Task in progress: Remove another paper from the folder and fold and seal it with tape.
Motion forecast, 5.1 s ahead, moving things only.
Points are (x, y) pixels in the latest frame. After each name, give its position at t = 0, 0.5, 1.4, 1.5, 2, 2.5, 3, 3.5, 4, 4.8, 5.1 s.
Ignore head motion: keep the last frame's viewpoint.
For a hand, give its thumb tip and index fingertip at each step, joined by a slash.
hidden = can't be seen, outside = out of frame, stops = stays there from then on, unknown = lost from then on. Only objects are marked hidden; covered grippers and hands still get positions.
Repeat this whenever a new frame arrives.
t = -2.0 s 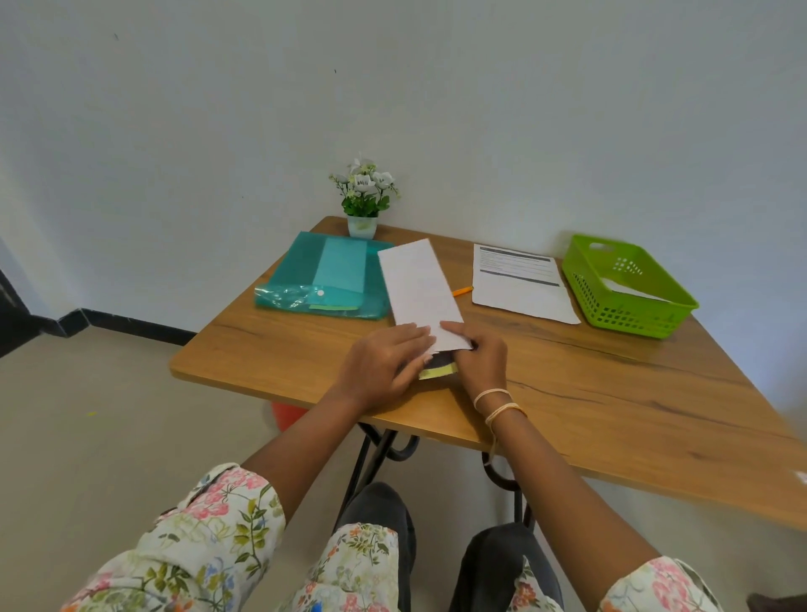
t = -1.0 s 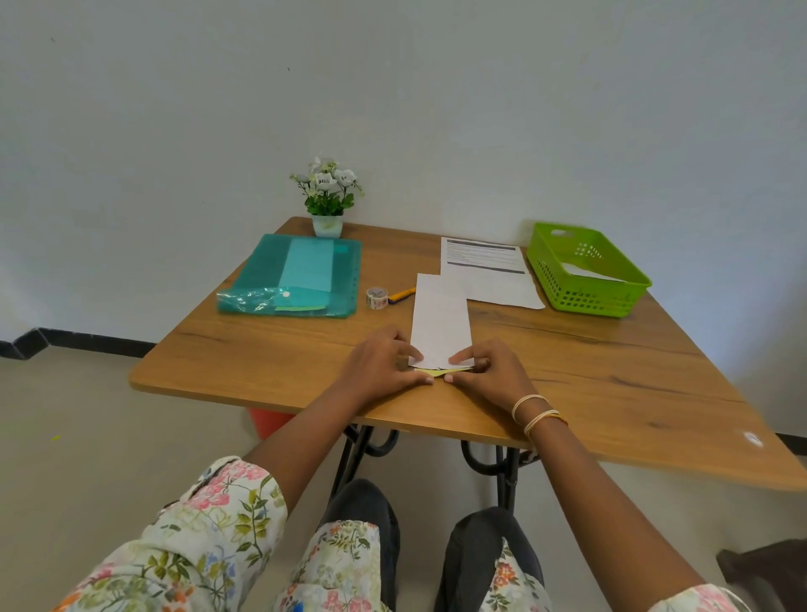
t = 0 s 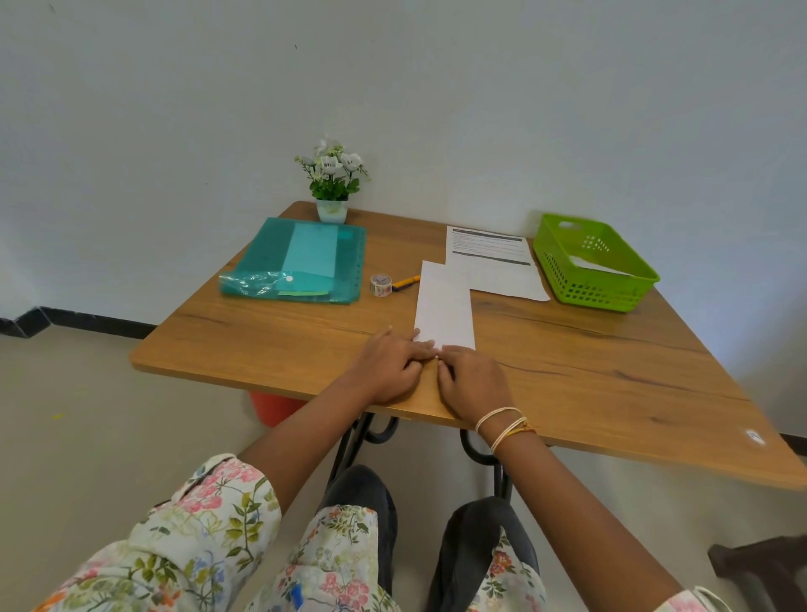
white envelope: (445, 307) (445, 310) (438, 305) (435, 301) (405, 322) (403, 332) (393, 327) stops
small patterned tape roll: (381, 285) (381, 285) (381, 285) (381, 285) (381, 285) (381, 285) (383, 280) (412, 332) (416, 336) (424, 327) (421, 297)
left hand: (419, 358)/(438, 343) (417, 346)/(420, 336) (411, 334)/(426, 310) (397, 322)/(408, 300) (348, 311)/(347, 308) (361, 284)/(361, 267) (381, 282)/(383, 276) (423, 341)/(423, 331) (425, 345)/(430, 332) (414, 330)/(423, 330) (422, 294)/(421, 295)
right hand: (441, 357)/(436, 351) (467, 357)/(467, 348) (434, 318)/(435, 326) (450, 301)/(438, 316) (483, 322)/(499, 306) (467, 334)/(470, 326) (467, 333)/(472, 325) (438, 333)/(437, 318) (437, 338)/(434, 331) (455, 327)/(458, 326) (464, 326)/(470, 311)

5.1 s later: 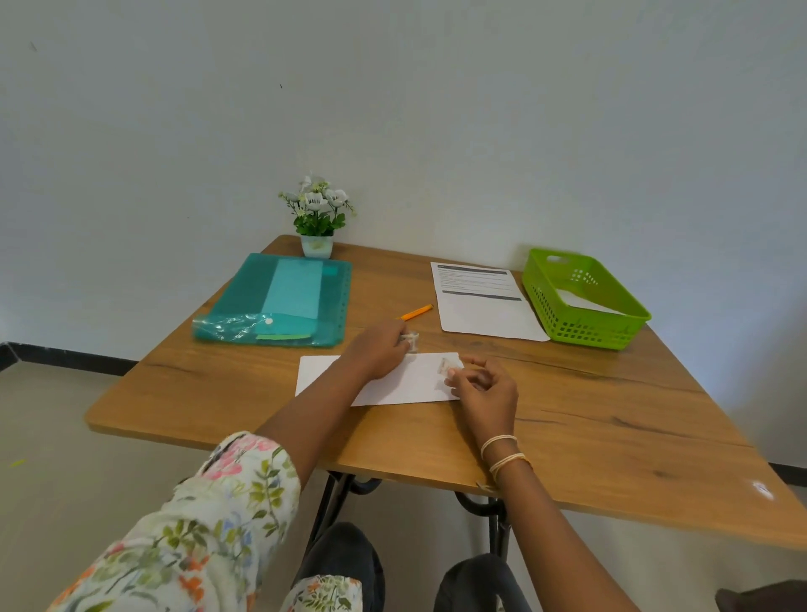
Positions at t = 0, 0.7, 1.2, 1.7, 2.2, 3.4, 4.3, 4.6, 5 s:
white envelope: (382, 381) (382, 381) (382, 381) (382, 381) (382, 381) (378, 380) (380, 437) (390, 355) (390, 320)
small piece of patterned tape: (448, 368) (453, 363) (448, 358) (448, 358) (452, 363) (451, 363) (418, 351) (359, 276) (348, 267)
left hand: (409, 337)/(407, 338) (426, 360)/(433, 349) (432, 365)/(437, 358) (435, 367)/(448, 359) (434, 366)/(446, 358) (437, 369)/(437, 349) (399, 376)/(374, 378) (368, 307)/(359, 317) (378, 316)/(373, 327)
right hand: (453, 372)/(459, 357) (455, 360)/(453, 365) (453, 362)/(456, 362) (456, 362)/(456, 367) (459, 361)/(458, 361) (436, 401)/(463, 358) (442, 393)/(468, 378) (423, 365)/(417, 384) (426, 362)/(426, 348)

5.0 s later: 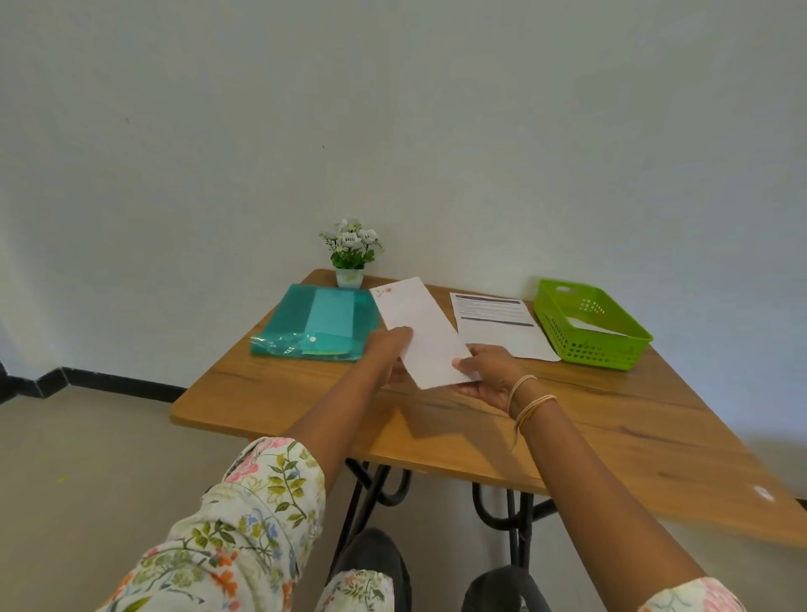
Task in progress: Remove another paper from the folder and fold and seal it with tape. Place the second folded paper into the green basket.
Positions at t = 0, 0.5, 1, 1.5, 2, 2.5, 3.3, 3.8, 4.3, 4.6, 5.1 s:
white envelope: (421, 332) (481, 296) (569, 293) (590, 305) (592, 318) (598, 325) stops
small piece of patterned tape: (385, 290) (463, 264) hidden hidden hidden hidden hidden hidden hidden hidden hidden
printed paper sheet: (499, 326) (499, 326) (499, 326) (499, 326) (499, 326) (499, 326) (499, 326) (499, 326) (499, 326) (498, 321) (484, 319)
left hand: (409, 332)/(404, 342) (465, 331)/(464, 327) (561, 311)/(553, 301) (585, 317)/(572, 306) (573, 317)/(568, 320) (536, 344)/(534, 338) (512, 344)/(512, 337) (398, 346)/(405, 343) (409, 377)/(406, 358) (410, 371)/(410, 358) (432, 368)/(438, 354)
right hand: (451, 369)/(450, 359) (494, 325)/(492, 312) (585, 307)/(590, 299) (609, 309)/(618, 304) (629, 329)/(622, 329) (587, 346)/(610, 341) (573, 335)/(577, 321) (434, 349)/(431, 343) (458, 340)/(471, 334) (464, 344)/(478, 345) (490, 346)/(488, 353)

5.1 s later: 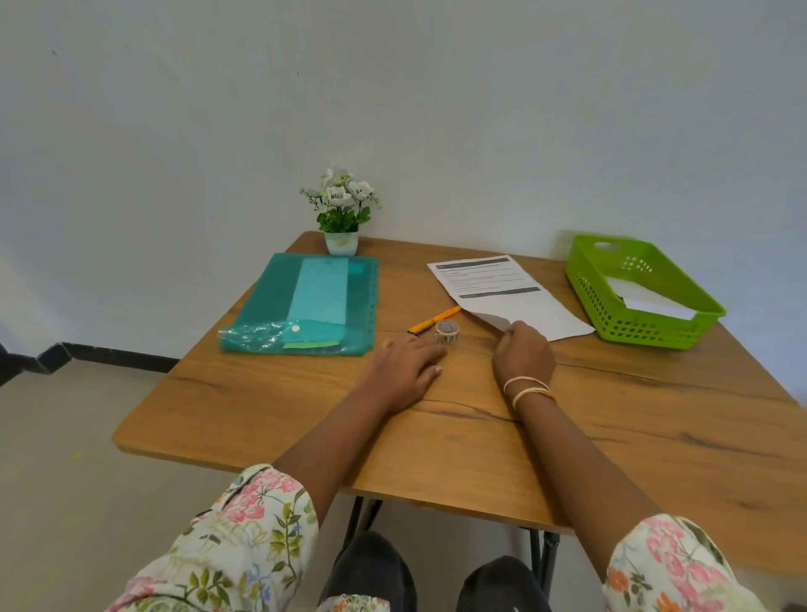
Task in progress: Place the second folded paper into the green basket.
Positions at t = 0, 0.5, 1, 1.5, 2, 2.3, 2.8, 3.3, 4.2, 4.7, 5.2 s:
printed paper sheet: (506, 295) (475, 298) (442, 380) (445, 399) (455, 398) (454, 397) (458, 405) (451, 417) (448, 401) (430, 397) (421, 400)
left hand: (441, 362)/(447, 342) (425, 354)/(429, 342) (342, 330)/(378, 348) (362, 374)/(354, 349) (363, 373)/(352, 340) (360, 360)/(348, 337) (385, 368)/(390, 365) (384, 378)/(388, 360) (385, 364)/(381, 338) (386, 378)/(375, 342) (379, 363)/(375, 320)
right hand: (512, 328)/(510, 335) (535, 354)/(526, 346) (547, 399)/(539, 403) (562, 401)/(543, 415) (416, 405)/(429, 376) (420, 401)/(436, 368) (444, 363)/(429, 375) (409, 392)/(421, 369) (399, 352)/(402, 364) (410, 390)/(432, 364) (407, 361)/(406, 373)

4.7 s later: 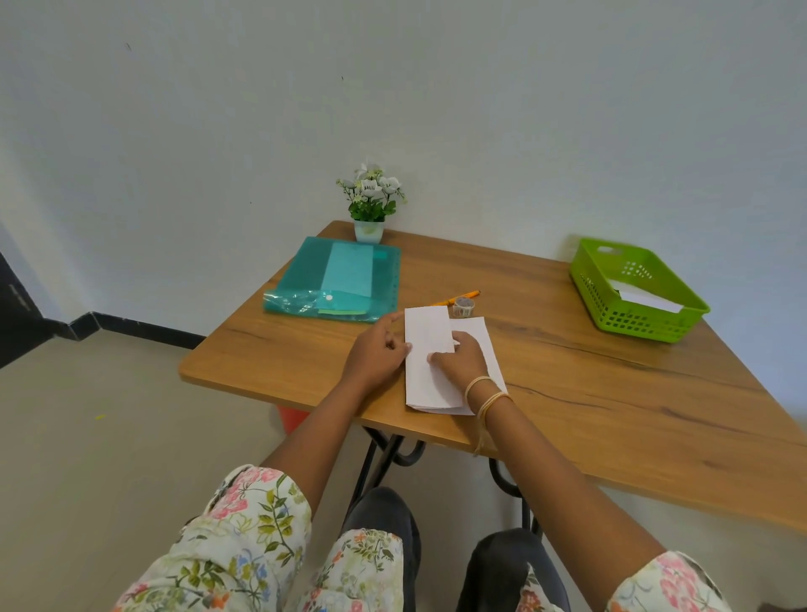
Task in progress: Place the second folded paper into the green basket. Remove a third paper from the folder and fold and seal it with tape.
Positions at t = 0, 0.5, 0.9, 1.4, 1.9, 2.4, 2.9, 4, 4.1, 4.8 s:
printed paper sheet: (446, 360) (439, 357) (447, 362) (448, 353) (450, 350) (459, 347) (480, 345) stops
teal plastic folder: (338, 279) (338, 279) (338, 279) (338, 279) (338, 279) (338, 279) (338, 279) (335, 280) (335, 282) (332, 294)
left hand: (409, 341)/(401, 311) (405, 326)/(404, 289) (435, 360)/(429, 325) (429, 359)/(433, 333) (415, 349)/(413, 324) (417, 349)/(414, 327) (352, 333)/(360, 324) (296, 314)/(299, 306) (301, 314)/(304, 309) (322, 334)/(319, 325)
right hand: (429, 352)/(449, 335) (430, 323)/(426, 338) (465, 347)/(466, 331) (458, 346)/(451, 337) (475, 359)/(496, 341) (457, 357)/(461, 340) (419, 345)/(421, 326) (351, 323)/(345, 322) (354, 332)/(347, 327) (352, 329)/(357, 334)

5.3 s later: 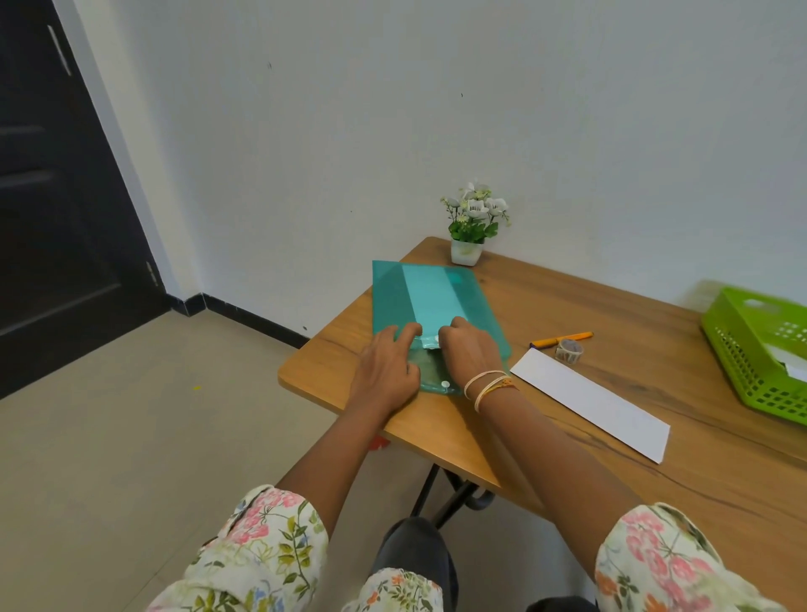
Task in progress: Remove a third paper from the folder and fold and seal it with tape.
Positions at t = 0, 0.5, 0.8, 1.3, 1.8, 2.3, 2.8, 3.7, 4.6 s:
printed paper sheet: (593, 401) (593, 401) (593, 401) (593, 401) (593, 401) (593, 401) (583, 400) (584, 442) (553, 439)
white envelope: (435, 304) (419, 329) (485, 331) (505, 321) (445, 351) (424, 345) (421, 346) (421, 344) (443, 338)
left hand: (412, 363)/(416, 331) (413, 356)/(408, 344) (419, 353)/(416, 343) (407, 334)/(415, 313) (416, 363)/(431, 340) (498, 412)/(487, 372) (493, 412)/(487, 370) (492, 410)/(484, 381) (490, 394)/(489, 381)
right hand: (448, 339)/(448, 341) (466, 364)/(469, 367) (554, 326)/(551, 325) (626, 333)/(630, 332) (513, 419)/(514, 415) (511, 406)/(510, 417) (557, 395)/(597, 378) (551, 408)/(572, 405) (532, 434)/(555, 431)

